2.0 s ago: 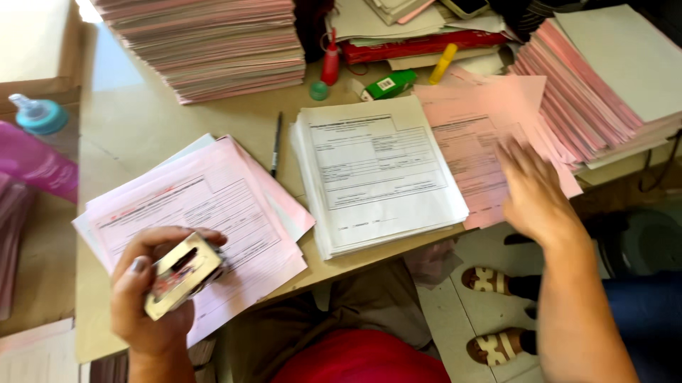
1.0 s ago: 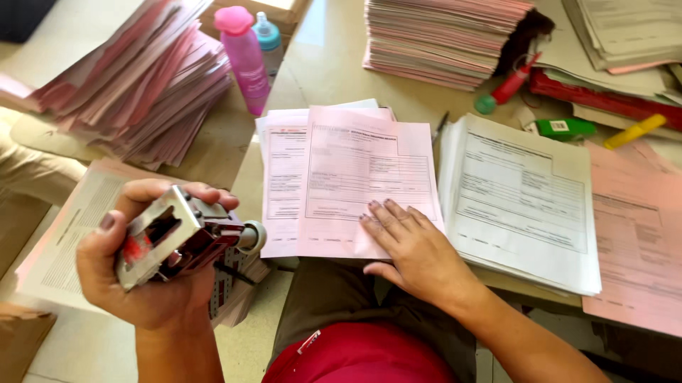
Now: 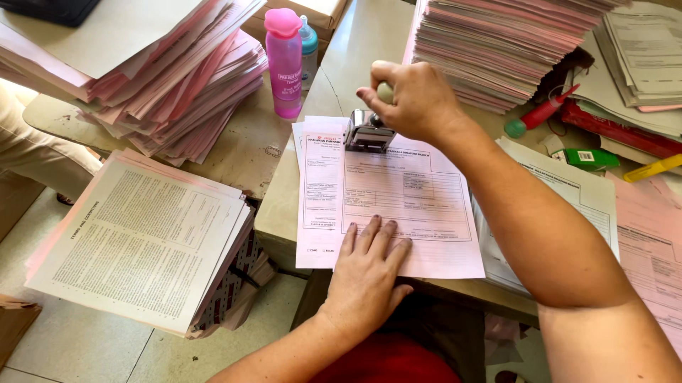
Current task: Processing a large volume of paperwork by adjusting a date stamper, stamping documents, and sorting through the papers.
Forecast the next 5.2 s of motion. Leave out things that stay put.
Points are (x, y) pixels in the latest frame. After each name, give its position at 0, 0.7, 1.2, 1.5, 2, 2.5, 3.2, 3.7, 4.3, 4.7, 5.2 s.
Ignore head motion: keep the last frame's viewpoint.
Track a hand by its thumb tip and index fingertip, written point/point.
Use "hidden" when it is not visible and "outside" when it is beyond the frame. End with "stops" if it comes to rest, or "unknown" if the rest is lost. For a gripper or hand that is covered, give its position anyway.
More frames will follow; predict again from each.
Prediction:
metal stamper with cream knob: (371, 126) (364, 133) (455, 102) (471, 106) stops
pink form gathered into a bundle of forms: (408, 207) (408, 207) (415, 197) (408, 185) (349, 92) (342, 95) (298, 87) (409, 156) (399, 175) (386, 166) (364, 153)
pink printed form: (323, 197) (323, 197) (323, 197) (323, 197) (369, 263) (426, 201) (380, 216) (522, 344) hidden hidden hidden
pink printed form: (652, 255) (652, 255) (652, 255) (652, 255) (652, 255) (652, 255) (652, 255) (652, 255) (652, 255) (652, 255) outside
left hand: (409, 292)/(407, 239) (406, 289)/(407, 238) (409, 263)/(402, 253) (402, 219)/(384, 222) (315, 149)/(366, 121) (300, 159)/(357, 115) (270, 153)/(317, 114) (390, 224)/(414, 212) (377, 239)/(397, 228) (365, 229)/(372, 209) (348, 209)/(357, 185)
right hand: (358, 92)/(378, 98) (354, 97)/(371, 105) (448, 69)/(471, 74) (483, 92)/(521, 43) (441, 311)/(423, 305) (520, 252)/(518, 242) (417, 291)/(416, 285) (545, 358)/(535, 344) (481, 326)/(488, 328) outside outside

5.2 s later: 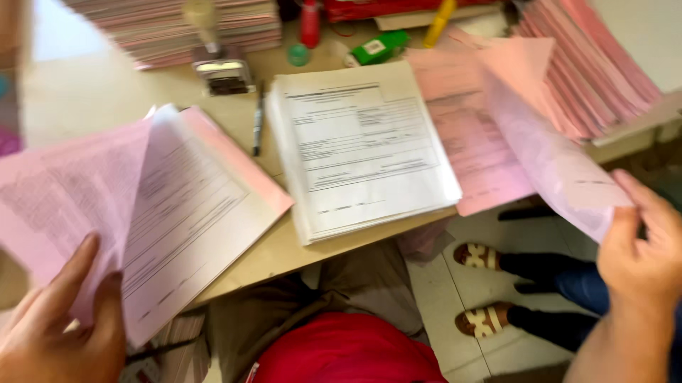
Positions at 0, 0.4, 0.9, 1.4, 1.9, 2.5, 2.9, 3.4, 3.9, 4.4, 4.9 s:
metal stamper with cream knob: (218, 66) (218, 66) (218, 66) (206, 57) (73, 184) (74, 187) (79, 179) (220, 62) stops
pink form gathered into a bundle of forms: (75, 202) outside outside outside outside outside outside outside (183, 237) (104, 298) (100, 264)
pink printed form: (549, 154) (262, 206) (181, 232) (210, 226) (210, 226) (210, 226) (210, 226) (210, 226) (210, 226) (239, 224) (269, 180)
left hand: (106, 273)/(90, 245) outside (132, 272)/(9, 253) (136, 275)/(3, 267) (135, 276)/(10, 268) (133, 276)/(11, 267) (129, 279)/(4, 269) (142, 274)/(76, 244) (260, 307)/(248, 272) (171, 367)/(182, 302) (183, 307)/(188, 283)
right hand: (634, 204)/(619, 176) (279, 261)/(240, 258) (207, 264)/(181, 220) (159, 24)/(183, 20) outside/(24, 154) outside/(23, 151) outside/(31, 144) (174, 21)/(201, 13) (254, 201)/(258, 182) (280, 276)/(267, 281) (339, 203)/(311, 212)

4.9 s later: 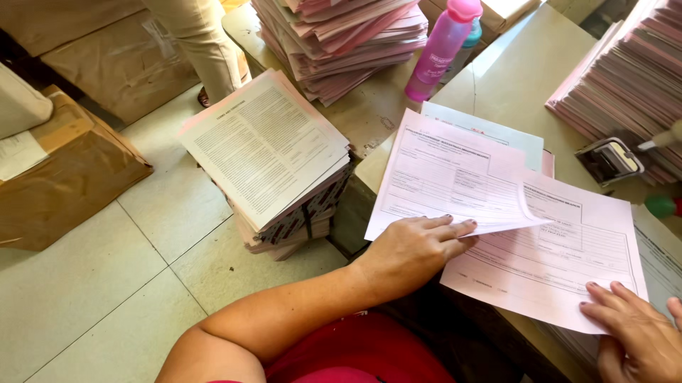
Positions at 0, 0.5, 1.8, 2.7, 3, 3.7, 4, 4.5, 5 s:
pink form gathered into a bundle of forms: (453, 181) (450, 173) (473, 179) (528, 85) (525, 145) (486, 174) (497, 162) (412, 6) (393, 19)
pink printed form: (554, 250) (593, 287) hidden outside outside outside hidden hidden hidden
left hand: (446, 248)/(470, 244) (452, 264)/(459, 234) (422, 206)/(459, 171) (443, 126)/(513, 110) (479, 196)/(513, 183) (465, 237)/(463, 232) (456, 201)/(450, 182) (352, 67)/(411, 26) (336, 85)/(394, 37)
right hand: (612, 333)/(583, 309) outside/(643, 359) (469, 259)/(545, 219) outside outside outside outside/(518, 376) (451, 265)/(469, 233) (472, 259)/(466, 253)

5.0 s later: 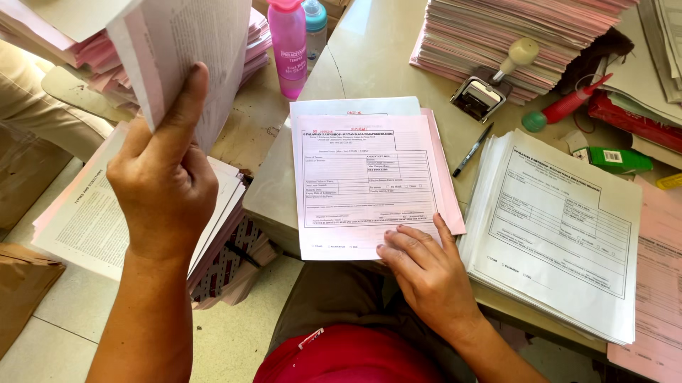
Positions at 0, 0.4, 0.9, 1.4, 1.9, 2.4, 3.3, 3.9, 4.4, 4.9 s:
pink form gathered into a bundle of forms: (186, 59) (301, 148) (351, 123) (351, 186) (324, 119) (181, 90) (166, 99) (273, 100) (300, 108) (308, 111)
pink printed form with red number: hidden hidden hidden hidden (378, 197) (373, 193) (427, 218) (464, 241) (488, 258) (493, 258)
left hand: (164, 147)/(193, 80) (311, 200)/(325, 201) (296, 183)/(329, 134) (380, 274)/(370, 239) (281, 166)/(263, 96) (128, 119)/(64, 65) (114, 133)/(97, 75) (221, 153)/(251, 131) (233, 159)/(244, 119) (242, 162)/(261, 120)
right hand: (390, 256)/(382, 253) (389, 261)/(376, 257) (391, 266)/(417, 208) (422, 259)/(410, 260) (400, 274)/(405, 251) (424, 258)/(413, 253) (497, 266)/(496, 254) (572, 243)/(566, 236) (570, 241)/(574, 223) (598, 244)/(599, 230)

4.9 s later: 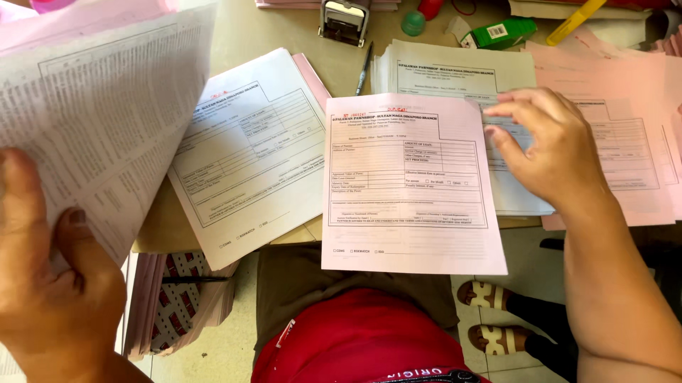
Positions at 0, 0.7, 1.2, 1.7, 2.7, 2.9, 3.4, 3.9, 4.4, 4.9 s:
pink form gathered into a bundle of forms: (96, 122) (34, 134) (152, 89) (380, 170) (225, 145) (214, 147) (158, 84) (227, 157) (237, 160) (211, 10)
pink printed form with red number: (410, 183) (389, 179) (390, 186) (443, 225) hidden hidden hidden hidden hidden hidden
left hand: (48, 218)/(8, 165) (2, 226)/outside (128, 206)/(155, 148) (385, 236)/(410, 221) (168, 176)/(88, 139) (159, 181)/(120, 131) (228, 178)/(261, 157) (306, 215)/(296, 183) (324, 239)/(290, 181) (51, 143)/(65, 85)
right hand: (494, 129)/(491, 114) (455, 263)/(428, 222) (487, 244)/(437, 218) (458, 244)/(468, 198) (415, 195)/(417, 153) (414, 195)/(415, 156) (420, 184)/(433, 135) (335, 138)/(351, 95) (300, 129)/(297, 117) (326, 59)/outside

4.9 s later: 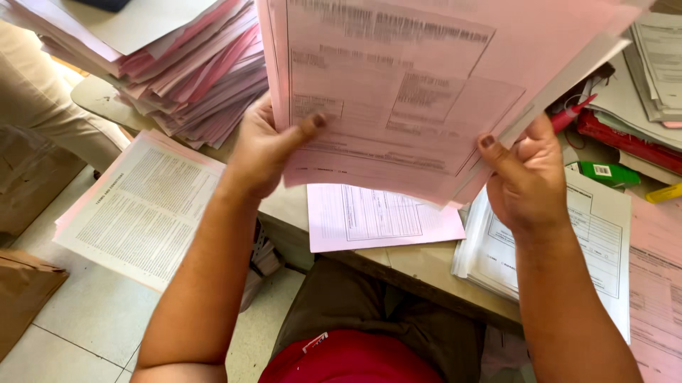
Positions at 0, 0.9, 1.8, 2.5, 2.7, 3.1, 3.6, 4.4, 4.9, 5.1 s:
pink form gathered into a bundle of forms: (426, 85) (369, 117) (435, 155) (134, 216) (140, 214) (157, 210) stops
pink printed form with red number: (384, 216) (384, 216) (384, 216) (384, 216) (384, 216) (384, 216) (364, 210) (377, 202) (383, 194) (384, 165)
left hand: (322, 121)/(324, 93) (360, 123)/(361, 108) (346, 195)/(350, 181) (138, 240)/(123, 240) (138, 239)/(105, 244) (148, 243)/(65, 207) (294, 295)/(337, 222) (372, 269)/(376, 258) (361, 244)/(377, 233) (340, 213)/(355, 196)
right hand: (484, 139)/(500, 101) (380, 213)/(444, 131) (445, 202)/(457, 170) (403, 225)/(406, 189) (395, 230)/(397, 196) (400, 232)/(399, 202) (404, 260)/(391, 262) (446, 235)/(442, 208) (469, 239)/(478, 207) (476, 244)/(486, 211)

